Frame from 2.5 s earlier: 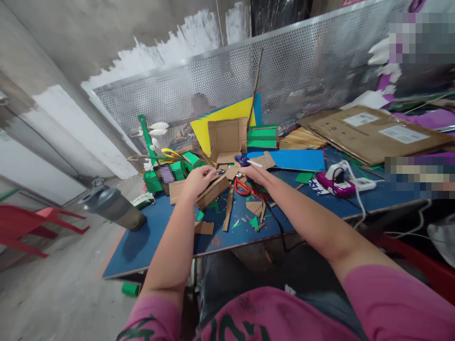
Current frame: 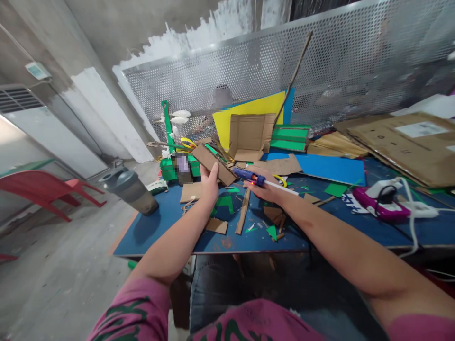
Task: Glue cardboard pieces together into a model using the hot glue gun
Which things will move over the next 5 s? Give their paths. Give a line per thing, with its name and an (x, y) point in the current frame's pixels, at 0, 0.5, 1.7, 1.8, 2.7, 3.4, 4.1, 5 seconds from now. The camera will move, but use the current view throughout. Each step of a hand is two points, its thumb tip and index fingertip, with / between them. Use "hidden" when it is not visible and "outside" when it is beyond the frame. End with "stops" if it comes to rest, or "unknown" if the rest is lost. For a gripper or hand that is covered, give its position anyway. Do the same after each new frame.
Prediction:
blue hot glue gun: (250, 176) (258, 170) (268, 167) (268, 168) (268, 167) (266, 167) (270, 163) (270, 163)
narrow brown cardboard box assembly: (214, 165) (222, 167) (230, 168) (230, 167) (230, 169) stops
left hand: (216, 165)/(209, 157) (225, 168)/(220, 156) (236, 176)/(226, 158) (235, 176)/(226, 158) (235, 176)/(226, 159) (235, 176)/(227, 159) stops
right hand: (244, 183)/(247, 182) (250, 174)/(250, 175) (255, 178)/(258, 174) (255, 179)/(258, 175) (256, 174)/(259, 173) (258, 173)/(257, 173) (265, 170)/(258, 174) (265, 170)/(259, 172)

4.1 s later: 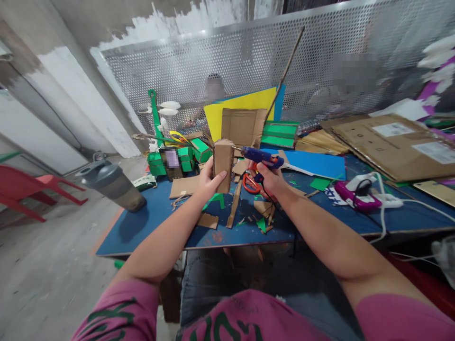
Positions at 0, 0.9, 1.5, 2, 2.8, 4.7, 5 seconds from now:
blue hot glue gun: (261, 157) (261, 157) (257, 161) (249, 168) (252, 160) hidden (250, 165)
narrow brown cardboard box assembly: (223, 166) (223, 166) (219, 165) (212, 163) (216, 164) (204, 159) (206, 158)
left hand: (225, 173)/(221, 155) (226, 173)/(221, 154) (219, 169)/(217, 155) (211, 162)/(212, 154) (213, 161)/(223, 160) (201, 157)/(207, 154) (205, 160)/(203, 155)
right hand: (256, 164)/(249, 168) (256, 164)/(250, 166) (250, 167)/(248, 171) (242, 177)/(243, 174) (235, 172)/(240, 170) unknown

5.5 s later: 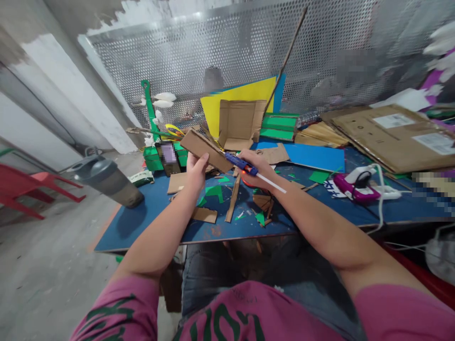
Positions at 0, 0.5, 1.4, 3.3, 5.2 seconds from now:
blue hot glue gun: (242, 165) (239, 166) (240, 167) (261, 146) (245, 157)
right hand: (236, 170)/(237, 166) (237, 171)/(237, 168) (238, 169)/(235, 164) (252, 149)/(254, 155) (241, 164)/(242, 163)

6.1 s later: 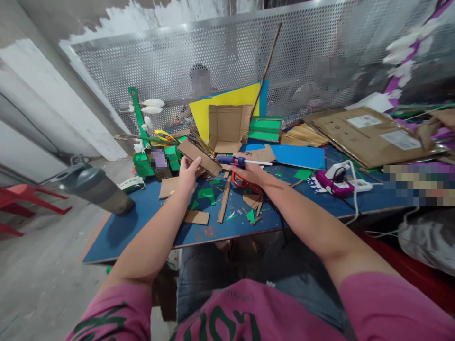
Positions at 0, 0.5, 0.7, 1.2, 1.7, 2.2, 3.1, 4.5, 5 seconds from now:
narrow brown cardboard box assembly: (200, 158) (199, 157) (199, 157) (197, 157) (196, 156) (196, 156) (192, 155) stops
left hand: (200, 158)/(195, 157) (200, 157)/(194, 156) (201, 157)/(194, 157) (198, 156)/(192, 157) (197, 156)/(191, 157) (196, 156)/(190, 157) (192, 154)/(186, 158) (188, 153)/(183, 155) (189, 153)/(183, 154)

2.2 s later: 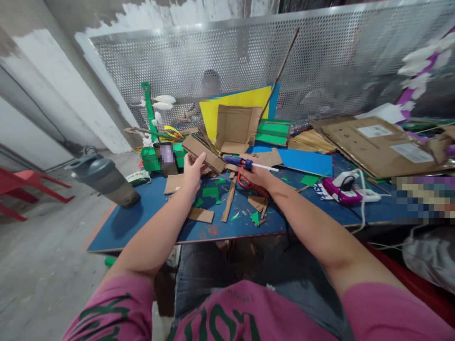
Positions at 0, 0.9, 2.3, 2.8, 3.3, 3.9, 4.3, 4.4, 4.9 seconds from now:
narrow brown cardboard box assembly: (204, 153) (201, 152) (198, 151) (198, 151) (198, 151) (198, 151) (194, 152) (196, 153) (204, 153)
left hand: (205, 154)/(198, 155) (201, 151)/(194, 155) (197, 150)/(191, 152) (198, 150)/(192, 151) (195, 149)/(189, 151) (194, 149)/(190, 152) (188, 146)/(193, 149) (191, 146)/(194, 149) (202, 151)/(201, 153)

